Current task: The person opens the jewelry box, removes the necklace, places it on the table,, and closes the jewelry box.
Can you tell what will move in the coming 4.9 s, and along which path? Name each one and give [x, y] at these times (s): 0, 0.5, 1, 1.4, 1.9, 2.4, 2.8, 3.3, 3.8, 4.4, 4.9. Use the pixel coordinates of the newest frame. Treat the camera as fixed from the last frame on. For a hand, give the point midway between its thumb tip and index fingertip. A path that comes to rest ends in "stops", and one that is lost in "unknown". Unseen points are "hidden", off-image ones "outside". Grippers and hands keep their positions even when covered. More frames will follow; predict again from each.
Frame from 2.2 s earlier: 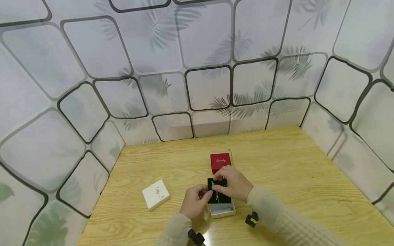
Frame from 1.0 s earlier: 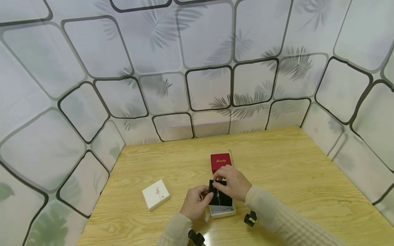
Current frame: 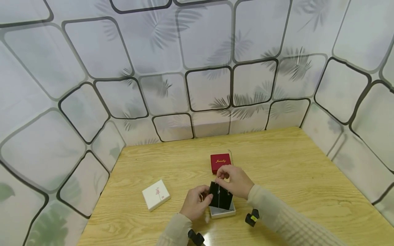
right hand: [216, 179] [218, 177] [220, 174] [218, 175] [215, 184] [213, 188] [213, 189] [224, 180] stops

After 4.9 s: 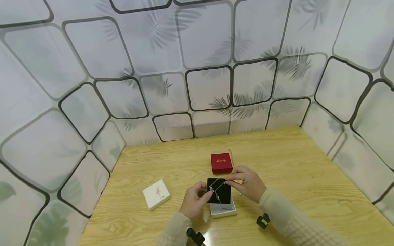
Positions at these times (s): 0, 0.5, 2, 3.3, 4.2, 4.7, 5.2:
black foam insert: [219, 191] [218, 190] [219, 194] [216, 194] [216, 193] [218, 198] [217, 200]
silver necklace with charms: [215, 191] [215, 190] [225, 188] [227, 190] [220, 175] [217, 170] [214, 164]
right hand: [226, 182] [222, 181] [227, 171] [227, 164] [217, 161] [213, 153] [211, 144]

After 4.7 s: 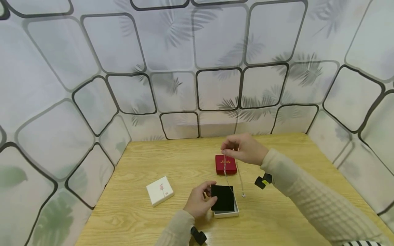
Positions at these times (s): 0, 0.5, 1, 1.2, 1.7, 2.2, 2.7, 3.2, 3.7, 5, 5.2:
silver necklace with charms: [225, 169] [223, 163] [221, 159] [219, 156] [212, 152] [211, 162] [207, 166] [206, 169] [206, 174] [207, 167] [207, 167]
left hand: [217, 189] [220, 193] [221, 201] stops
right hand: [222, 152] [220, 143] [220, 134] [218, 129] [210, 128] [206, 139] [202, 146] [202, 154] [203, 158] [202, 148] [203, 147]

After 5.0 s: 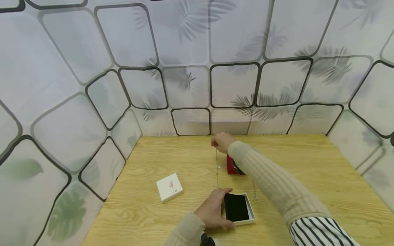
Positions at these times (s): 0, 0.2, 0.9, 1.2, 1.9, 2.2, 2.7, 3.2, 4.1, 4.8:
right hand: [214, 146] [215, 146] [217, 147] [217, 150] [229, 141] [249, 153] [262, 179] [254, 197] [247, 208] [245, 208]

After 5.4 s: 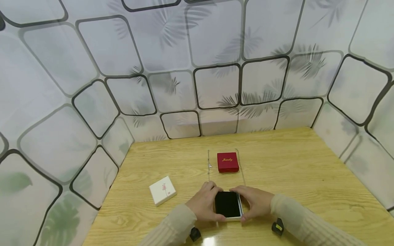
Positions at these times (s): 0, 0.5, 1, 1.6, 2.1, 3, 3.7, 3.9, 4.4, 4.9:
white box lid with pink print: [163, 191] [163, 191] [163, 191] [163, 191] [163, 191] [163, 191] [164, 189] [164, 190] [165, 190] [174, 190]
left hand: [225, 203] [226, 202] [224, 202] [223, 200] [224, 200] [186, 180] [167, 187] [166, 189] [163, 190] [173, 190]

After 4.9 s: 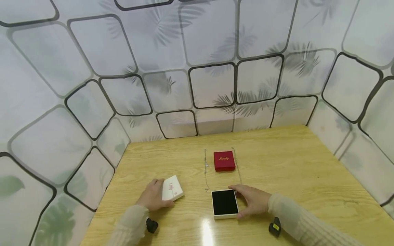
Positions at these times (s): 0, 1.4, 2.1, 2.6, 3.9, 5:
white jewelry box base: hidden [225, 204] [227, 213] [228, 215] [229, 217] hidden
white box lid with pink print: [170, 190] [208, 200] [219, 202] [222, 202] stops
left hand: [169, 190] [206, 200] [216, 202] [219, 202] [222, 202] [219, 202]

